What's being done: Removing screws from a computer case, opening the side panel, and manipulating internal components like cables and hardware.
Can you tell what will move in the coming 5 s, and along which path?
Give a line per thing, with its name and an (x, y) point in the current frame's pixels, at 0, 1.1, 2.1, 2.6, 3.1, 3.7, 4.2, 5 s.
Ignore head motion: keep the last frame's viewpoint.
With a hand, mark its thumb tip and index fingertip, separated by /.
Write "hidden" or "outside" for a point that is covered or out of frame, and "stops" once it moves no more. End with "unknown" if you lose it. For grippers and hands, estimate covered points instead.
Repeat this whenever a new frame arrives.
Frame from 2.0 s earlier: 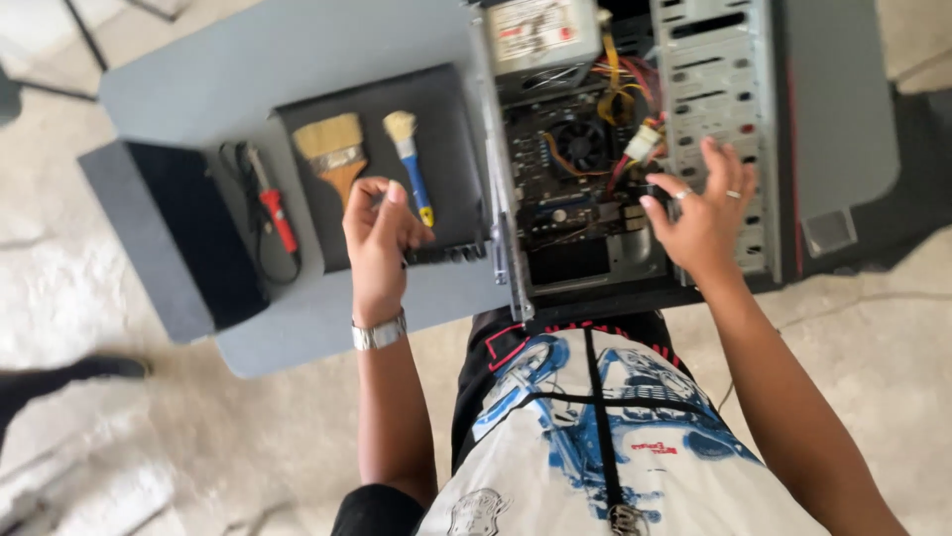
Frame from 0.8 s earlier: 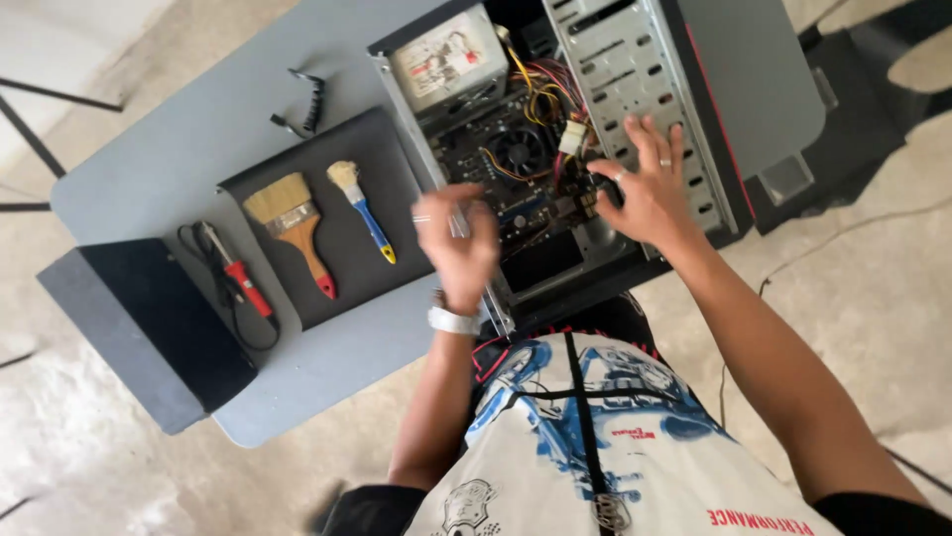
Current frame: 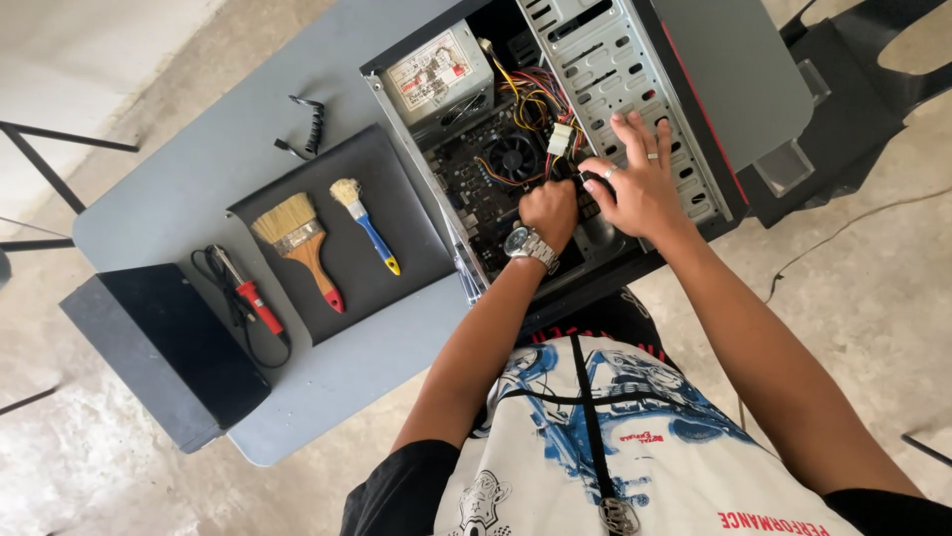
multicolored power cable bundle: (541, 107) (541, 107) (541, 107) (524, 119) (530, 120) (521, 119) (514, 129) (537, 133)
left hand: (557, 193)/(566, 201) (512, 222)/(513, 193) (501, 226)/(510, 207) (526, 193)/(508, 144) (518, 157)/(519, 137) (526, 167)/(519, 142) (500, 188)/(499, 167) (490, 174)/(496, 146)
right hand: (584, 179)/(584, 164) (582, 177)/(584, 163) (533, 148)/(537, 144) (538, 160)/(550, 150) (531, 139)/(541, 126) (532, 157)/(541, 145) (499, 183)/(510, 177) (539, 203)/(531, 199)

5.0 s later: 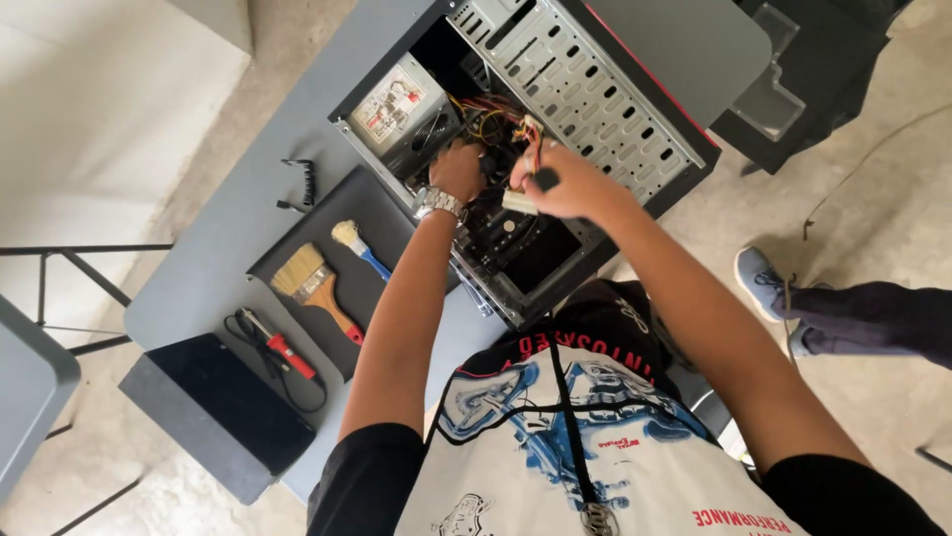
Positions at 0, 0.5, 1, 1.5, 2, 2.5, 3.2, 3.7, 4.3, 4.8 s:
multicolored power cable bundle: (509, 127) (475, 90) (480, 94) (481, 89) (485, 110) stops
left hand: (482, 181)/(482, 154) (538, 188)/(545, 193) (475, 154)/(507, 178) (480, 192)/(478, 178) (492, 128)/(488, 129) (505, 142)/(496, 136) (496, 123)/(492, 120) (523, 129)/(507, 135) (513, 113)/(508, 127) (527, 165)/(519, 163)
right hand: (527, 191)/(518, 189) (449, 67)/(431, 72) (481, 76)/(467, 71) (450, 28)/(476, 24) (519, 145)/(514, 145) (519, 220)/(535, 191) (521, 224)/(536, 198) (522, 217)/(538, 205) (520, 215)/(535, 204) (512, 213)/(524, 192)

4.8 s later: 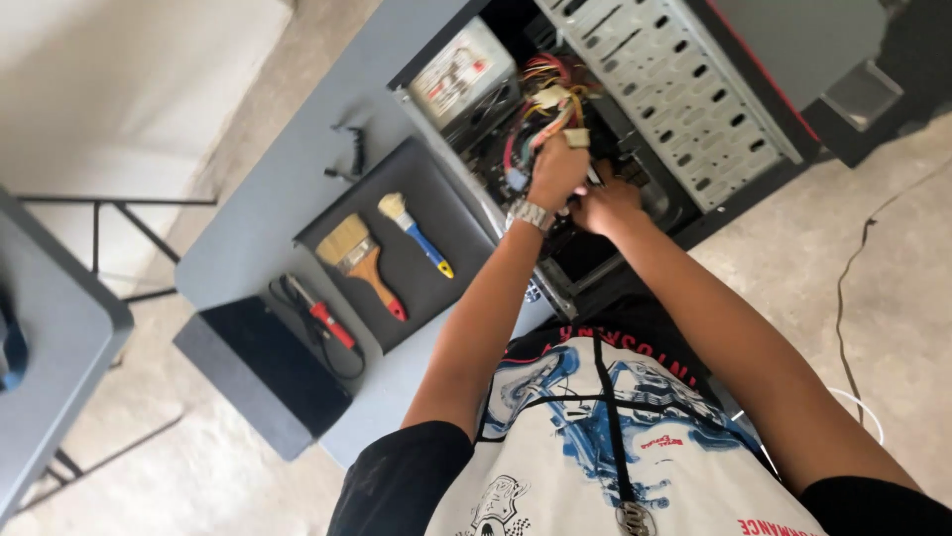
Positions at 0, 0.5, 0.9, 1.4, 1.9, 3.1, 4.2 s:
multicolored power cable bundle: (549, 98) (549, 98) (549, 98) (549, 98) (549, 98) (548, 83) (504, 37)
RAM stick: (592, 174) (515, 250) (313, 199) (312, 190) (313, 209) stops
left hand: (591, 156)/(581, 153) (492, 262)/(501, 228) (320, 209)/(313, 201) (304, 209)/(301, 191) (385, 204)/(378, 191) (523, 103)/(519, 116) (405, 27)/(398, 76)
right hand: (570, 206)/(583, 184) (575, 215)/(588, 195) (568, 219)/(581, 203) (582, 254)/(595, 240) (574, 255)/(584, 238) (579, 257)/(605, 261) (579, 257)/(601, 259)

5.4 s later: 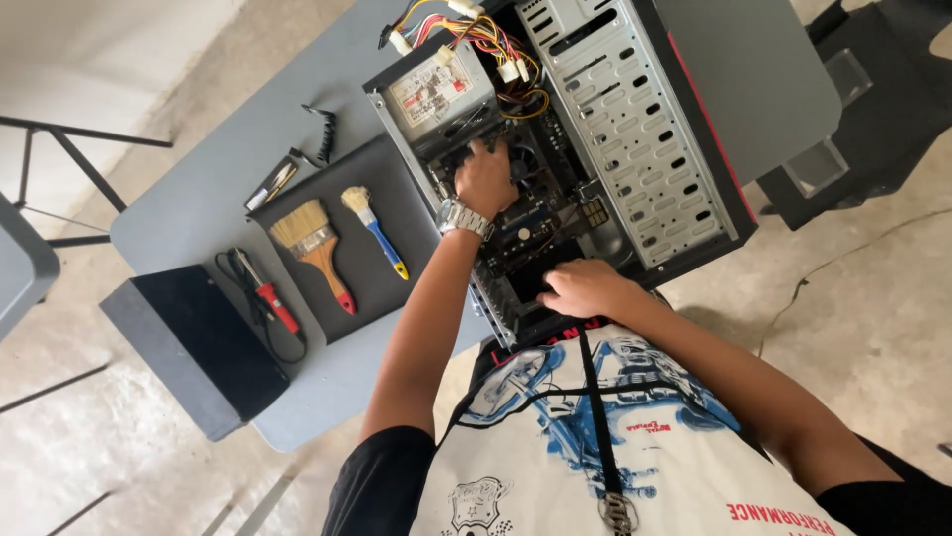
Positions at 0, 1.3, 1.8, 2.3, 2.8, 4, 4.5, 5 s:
left hand: (507, 191)/(499, 148) (510, 152)/(492, 162) (508, 143)/(491, 154) (508, 142)/(494, 151) (511, 139)/(501, 154) (547, 169)/(509, 141) (525, 140)/(501, 154) (519, 146)/(500, 153)
right hand: (543, 304)/(560, 299) (552, 263)/(552, 236) (548, 263)/(550, 231) (542, 261)/(547, 229) (548, 256)/(553, 225) (550, 260)/(550, 228) (525, 233)/(534, 211) (524, 209)/(529, 206)

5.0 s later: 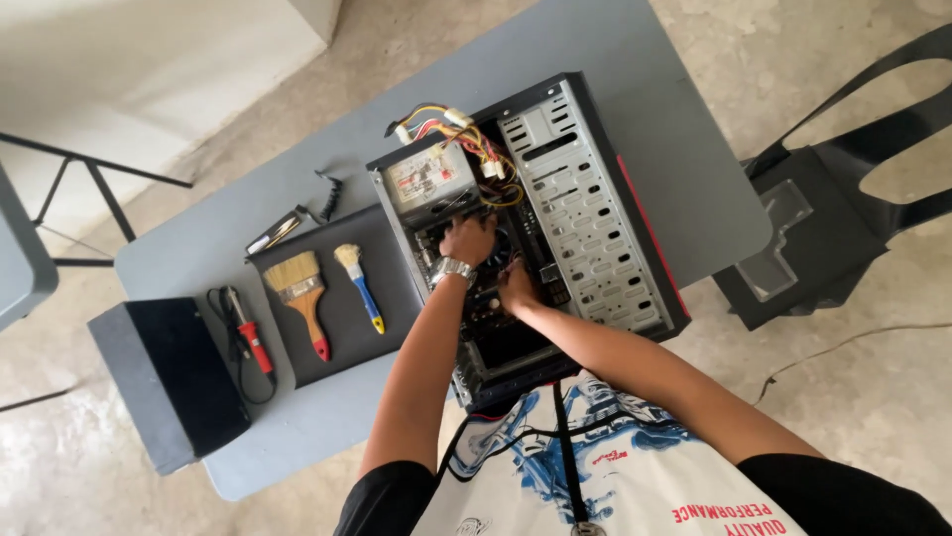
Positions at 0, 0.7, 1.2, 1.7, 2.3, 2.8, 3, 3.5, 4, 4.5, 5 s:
black CPU cooler fan: (488, 246) (485, 244) (487, 240) (482, 235) (470, 226) (277, 274) (164, 251) (185, 227) (186, 207) stops
left hand: (495, 217)/(480, 222) (519, 237)/(480, 218) (519, 234)/(476, 218) (504, 218)/(470, 212) (503, 229)/(470, 208) (317, 273)/(266, 251) (186, 250)/(131, 242) (205, 228)/(158, 228) (263, 277)/(244, 261) (308, 335)/(276, 323) (397, 271)/(368, 252)
right hand: (499, 273)/(504, 271) (504, 266)/(508, 265) (505, 271)/(512, 268) (504, 291)/(508, 287) (508, 336)/(513, 338) (506, 353)/(511, 346) (515, 356)/(539, 354) (528, 345)/(555, 364) (540, 344)/(562, 363) (531, 335)/(555, 353) (621, 253)/(630, 229)

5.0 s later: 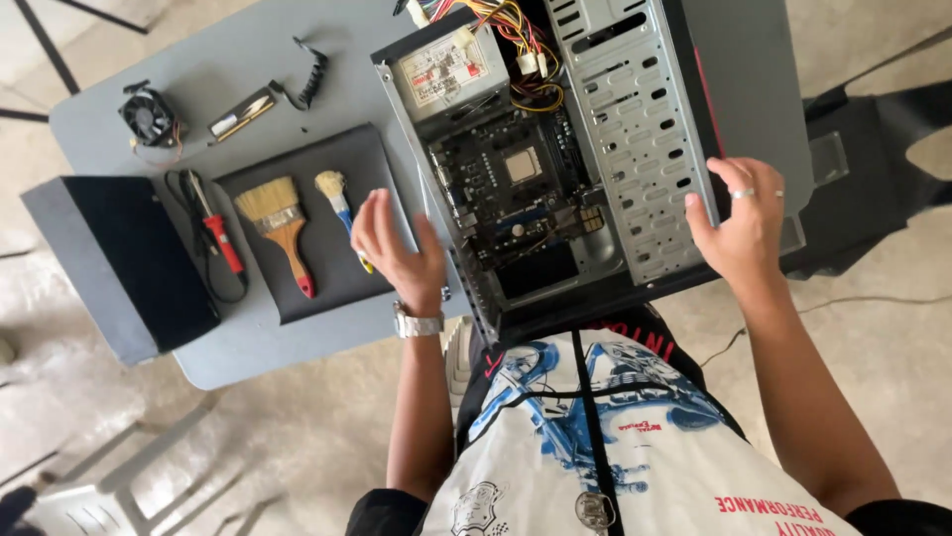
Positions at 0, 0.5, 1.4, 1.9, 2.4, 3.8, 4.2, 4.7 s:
screwdriver with clear blue handle: (425, 208) (437, 246) (580, 259) (827, 116) (805, 140) (708, 159) (732, 145) (702, 166)
left hand: (420, 212)/(386, 190) (453, 277)/(431, 275) (657, 307)/(618, 244) (626, 202)/(646, 168) (629, 202)/(658, 182) (646, 195)/(642, 185) (663, 194)/(652, 184) (670, 192)/(653, 189)
right hand: (691, 193)/(711, 165) (692, 184)/(716, 141) (612, 256)/(602, 226) (714, 173)/(703, 162) (704, 182)/(692, 173) (677, 194)/(655, 191) (673, 184)/(684, 173) (675, 199)/(672, 178)

